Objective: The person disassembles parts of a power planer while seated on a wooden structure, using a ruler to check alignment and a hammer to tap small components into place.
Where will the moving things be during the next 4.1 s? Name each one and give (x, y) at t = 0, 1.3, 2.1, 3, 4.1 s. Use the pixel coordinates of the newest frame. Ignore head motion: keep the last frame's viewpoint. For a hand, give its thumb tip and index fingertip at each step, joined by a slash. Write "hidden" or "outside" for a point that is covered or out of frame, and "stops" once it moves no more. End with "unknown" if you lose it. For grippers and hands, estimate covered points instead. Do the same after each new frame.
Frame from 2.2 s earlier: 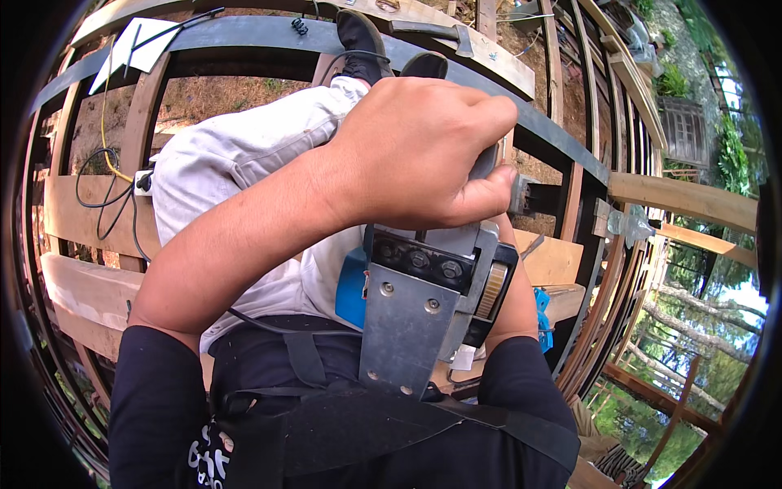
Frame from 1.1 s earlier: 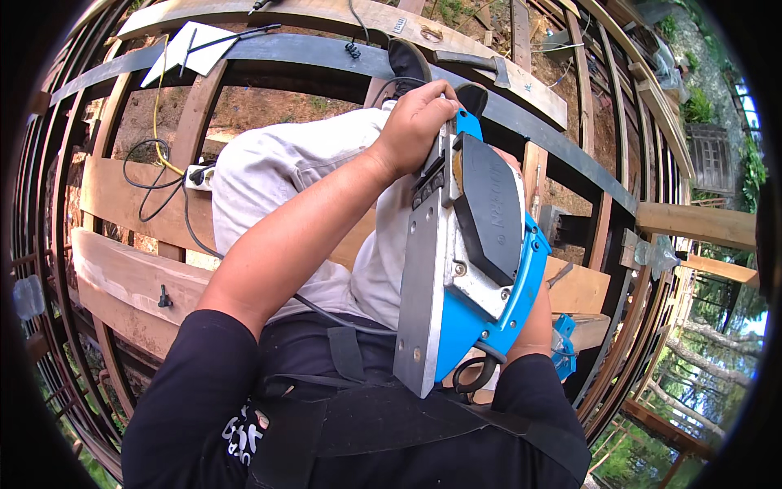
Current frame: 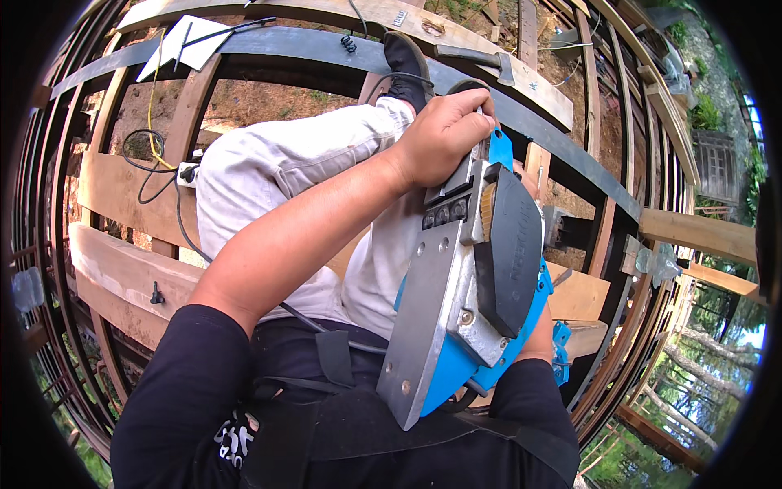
blue electric planer: (470, 263) (490, 286) (470, 304) stops
left hand: (486, 121)/(486, 132) (554, 171)/(522, 149) (540, 242)/(508, 154) (526, 236)/(507, 161) (513, 237)/(506, 163)
right hand: (478, 175)/(481, 167) (542, 190)/(497, 177) (531, 228)/(491, 197) (545, 209)/(494, 173) (548, 221)/(485, 172)

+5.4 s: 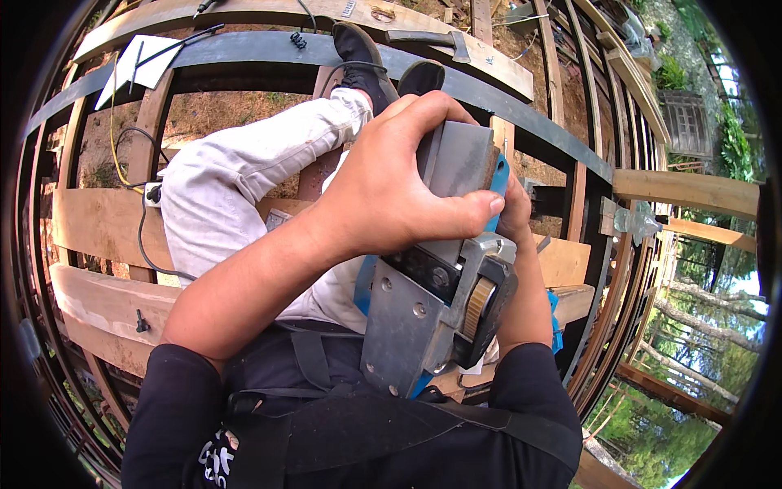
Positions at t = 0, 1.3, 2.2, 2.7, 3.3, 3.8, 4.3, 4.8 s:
blue electric planer: (440, 279) (442, 278) (434, 268) (437, 272) (438, 266) (439, 245) (453, 186) (400, 147)
left hand: (481, 207)/(462, 129) (485, 207)/(463, 131) (473, 185)/(457, 122) (477, 191)/(463, 125) (475, 187)/(456, 125) (501, 134)/(467, 122) (418, 45)/(449, 80) (385, 44)/(411, 77)
right hand: (507, 169)/(450, 147) (510, 201)/(458, 152) (497, 200)/(461, 167) (501, 199)/(461, 171) (497, 159)/(453, 172) (478, 236)/(457, 214) (457, 216)/(413, 202) (423, 179)/(377, 176)

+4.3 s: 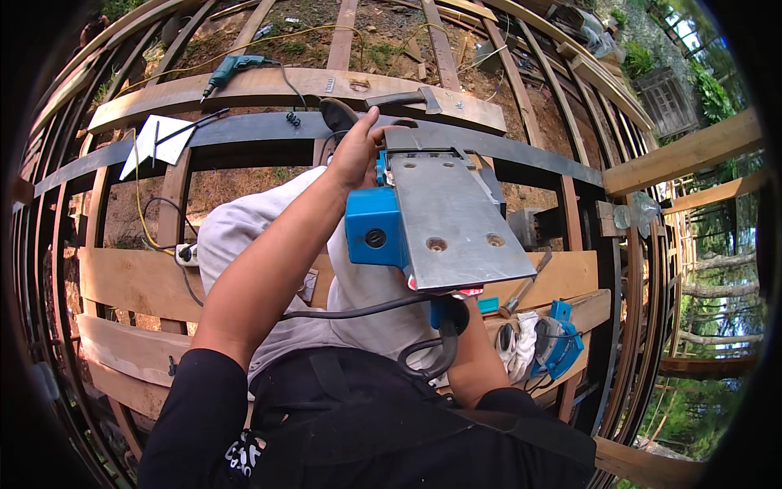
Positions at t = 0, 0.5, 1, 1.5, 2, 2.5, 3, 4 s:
blue electric planer: (430, 214) (383, 192) (372, 197) (369, 197) (378, 199) (366, 201) (388, 244) (397, 255)
left hand: (380, 110)/(411, 131) (357, 114)/(384, 136) (356, 115)/(380, 140) (358, 118)/(381, 144) (363, 113)/(386, 141) (363, 121)/(386, 146) (392, 115)/(410, 124) (388, 120)/(403, 153)
right hand: (438, 237)/(402, 234) (402, 211)/(368, 216) (383, 219)/(372, 205) (387, 215)/(370, 207) (383, 228)/(370, 215) (385, 222)/(370, 212) (429, 239)/(413, 225) (428, 199)/(415, 191)

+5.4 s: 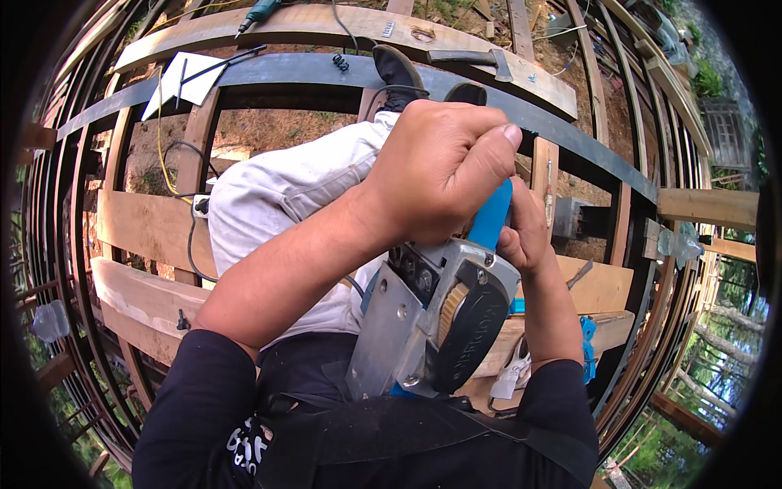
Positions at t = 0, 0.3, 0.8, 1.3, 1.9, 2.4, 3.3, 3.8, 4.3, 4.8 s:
blue electric planer: (434, 300) (429, 309) (441, 289) (456, 265) (490, 238) (478, 220) (436, 193) (447, 195) (460, 231) (418, 276)
left hand: (507, 134)/(490, 164) (525, 164)/(499, 173) (564, 141)/(524, 148) (544, 144)/(544, 151) (491, 120)/(505, 142) (472, 125)/(488, 136) (460, 80)/(472, 127) (466, 83)/(476, 129) (489, 109)/(491, 139) (496, 106)/(477, 148)
right hand: (500, 234)/(482, 188) (512, 193)/(455, 197) (517, 240)/(487, 224) (499, 223)/(478, 209) (491, 242)/(471, 226) (476, 216)/(454, 204) (471, 213)/(450, 212) (478, 216)/(453, 204) (479, 222)/(460, 211) (485, 217)/(445, 234)

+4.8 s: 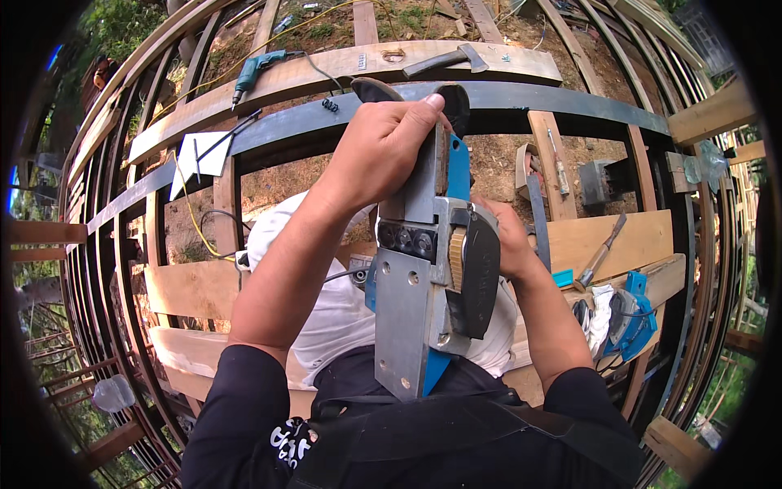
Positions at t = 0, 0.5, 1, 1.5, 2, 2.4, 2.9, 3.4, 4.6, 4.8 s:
blue electric planer: (428, 263) (428, 259) (424, 264) (429, 263) (427, 260) (436, 258) (450, 237) (470, 197) (443, 175) (436, 174)
left hand: (434, 95)/(443, 137) (445, 98)/(445, 138) (446, 110)/(442, 143) (463, 111)/(452, 132) (439, 107)/(442, 118) (464, 113)/(452, 130) (462, 76)/(467, 102) (443, 80)/(477, 108) (436, 81)/(455, 111) (428, 80)/(450, 114)
right hand: (475, 195)/(447, 222) (472, 197)/(453, 226) (471, 201)/(444, 222) (476, 193)/(448, 220) (472, 196)/(448, 223) (479, 195)/(454, 221) (473, 201)/(452, 210) (491, 190)/(459, 199) (466, 183)/(443, 178) (461, 183)/(437, 180)

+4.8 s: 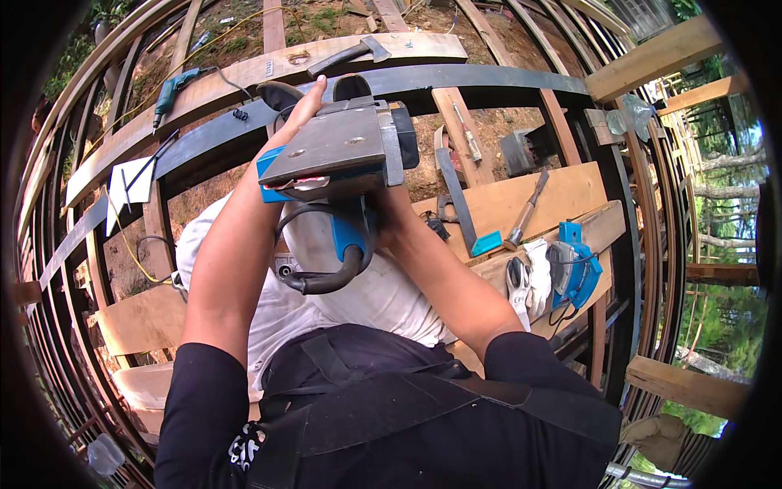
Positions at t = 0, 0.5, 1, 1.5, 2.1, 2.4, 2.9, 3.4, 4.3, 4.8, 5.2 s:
blue electric planer: (338, 156) (306, 184) (263, 229) (157, 297) (105, 260) (143, 219) (193, 155) (184, 137) (157, 171) (221, 117) (216, 119)
try square with teal handle: (462, 210) (462, 210) (462, 210) (462, 210) (467, 209) (472, 205) (509, 166) (383, 85) (510, 40) (236, 69) (228, 75)
left hand: (325, 72)/(351, 101) (243, 122)/(290, 122) (233, 266)/(274, 257) (196, 272)/(214, 259) (136, 247)/(150, 230) (163, 221)/(179, 203) (184, 175)/(201, 159) (189, 156)/(206, 140) (190, 167)/(206, 152) (210, 142)/(227, 127) (204, 144)/(220, 128)
right hand: (359, 158)/(337, 160) (355, 154)/(332, 158) (239, 181)/(230, 183) (414, 172)/(415, 162) (490, 254)/(488, 238) (490, 257)/(489, 240) (488, 237)/(493, 219) (496, 92)/(508, 74) (572, 92)/(548, 78) (306, 91)/(317, 78) (295, 96)/(307, 83)

